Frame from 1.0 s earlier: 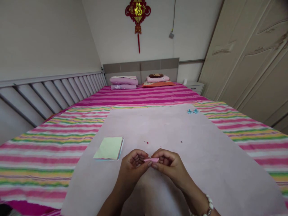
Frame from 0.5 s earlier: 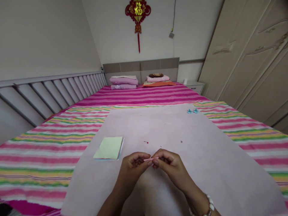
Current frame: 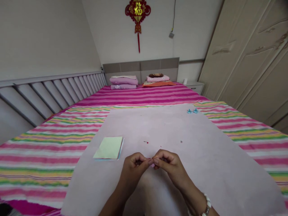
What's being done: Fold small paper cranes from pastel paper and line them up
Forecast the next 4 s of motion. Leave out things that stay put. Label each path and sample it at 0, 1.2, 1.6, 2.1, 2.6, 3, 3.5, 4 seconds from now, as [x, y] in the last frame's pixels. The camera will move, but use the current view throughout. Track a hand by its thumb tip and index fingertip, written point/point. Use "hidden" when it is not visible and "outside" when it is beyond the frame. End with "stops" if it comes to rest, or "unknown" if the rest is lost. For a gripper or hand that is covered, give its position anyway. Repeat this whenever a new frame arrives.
pink paper crane: [152, 161] [155, 155] [155, 150] [154, 148] stops
left hand: [153, 159]/[150, 166] [152, 156]/[155, 156] [153, 149]/[156, 149] [154, 147]/[157, 148] [151, 147]/[153, 147] [152, 148]/[153, 148] [151, 150]/[156, 147] [152, 147]/[156, 145]
right hand: [153, 159]/[154, 163] [156, 149]/[160, 157] [157, 144]/[159, 150] [155, 146]/[155, 149] [158, 148]/[158, 149] [160, 148]/[157, 149] [161, 149]/[157, 149] [160, 150]/[157, 151]

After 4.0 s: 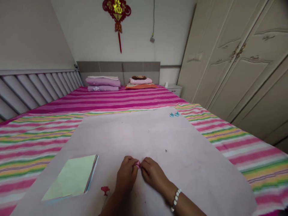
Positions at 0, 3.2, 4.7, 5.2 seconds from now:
pink paper crane: [138, 164] [172, 114] stops
right hand: [143, 168]/[139, 170] [172, 113]/[173, 111] [176, 113]/[175, 113] [162, 145]/[160, 147]

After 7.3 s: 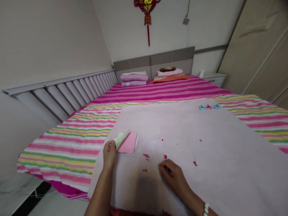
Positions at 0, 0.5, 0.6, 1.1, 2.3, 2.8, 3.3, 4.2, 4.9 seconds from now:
light green paper sheet: [121, 139] [145, 147] [153, 153] [167, 155] [163, 160] [167, 157] [161, 159] [164, 149] [162, 148]
left hand: [116, 140]/[116, 143] [133, 142]/[134, 145] [141, 144]/[143, 149] [140, 147]/[141, 143] [168, 160]/[169, 152] [165, 158]/[163, 154] [163, 156]/[171, 155] [155, 152]/[159, 146] [165, 157]/[162, 156]
right hand: [162, 166]/[160, 170] [165, 157]/[166, 147] [169, 157]/[173, 140] [185, 166]/[183, 159] [176, 159]/[171, 160] [179, 157]/[176, 158] [179, 175]/[169, 171] [182, 156]/[181, 154] [178, 161]/[176, 152]

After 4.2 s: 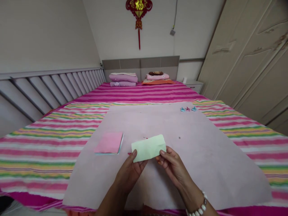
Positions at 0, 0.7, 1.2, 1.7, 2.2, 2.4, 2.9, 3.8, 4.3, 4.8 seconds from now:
light green paper sheet: [149, 148] [147, 147] [145, 148] [144, 148] [150, 152] [151, 151] [149, 152] [152, 153] [150, 154] [152, 159]
left hand: [138, 149]/[142, 144] [146, 153]/[144, 153] [146, 153]/[137, 139] [146, 154]/[138, 140] [149, 158]/[147, 148] [150, 158]/[148, 149] [146, 155]/[147, 152] [147, 157]/[146, 155] [145, 157]/[145, 153] [150, 156]/[149, 163]
right hand: [160, 151]/[160, 149] [156, 156]/[156, 148] [154, 160]/[152, 154] [154, 159]/[153, 154] [154, 157]/[155, 154] [155, 157]/[157, 155] [154, 156]/[155, 155] [152, 157]/[153, 158] [157, 151]/[155, 160] [151, 155]/[153, 162]

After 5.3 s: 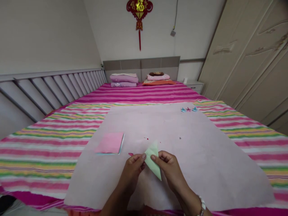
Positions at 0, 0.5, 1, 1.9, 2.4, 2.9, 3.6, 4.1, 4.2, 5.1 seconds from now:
light green paper sheet: [153, 160] [156, 167] [150, 164] [152, 164] [154, 161] [152, 162] [150, 161] [151, 154] [151, 158] [149, 159]
left hand: [145, 154]/[147, 159] [149, 160]/[147, 168] [147, 154]/[153, 161] unknown
right hand: [152, 155]/[154, 161] [154, 150]/[156, 157] [161, 148]/[155, 153] [153, 156]/[152, 156] [153, 159]/[150, 155] [155, 158]/[149, 154] [154, 156]/[151, 155] [154, 157]/[155, 159] [152, 159]/[155, 162] [149, 164]/[152, 170]

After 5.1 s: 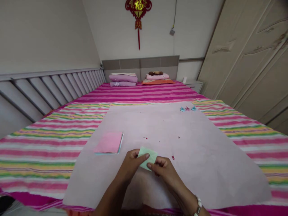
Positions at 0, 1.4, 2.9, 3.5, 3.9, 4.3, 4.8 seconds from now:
light green paper sheet: [148, 158] [150, 151] [149, 154] stops
left hand: [150, 154]/[150, 159] [145, 149]/[148, 151] [151, 158]/[153, 152] [153, 159]/[153, 153] stops
right hand: [148, 164]/[151, 169] [155, 151]/[157, 157] [157, 160]/[155, 158] [158, 157]/[156, 152] [158, 156]/[156, 149] [158, 156]/[159, 154] [158, 157]/[157, 160]

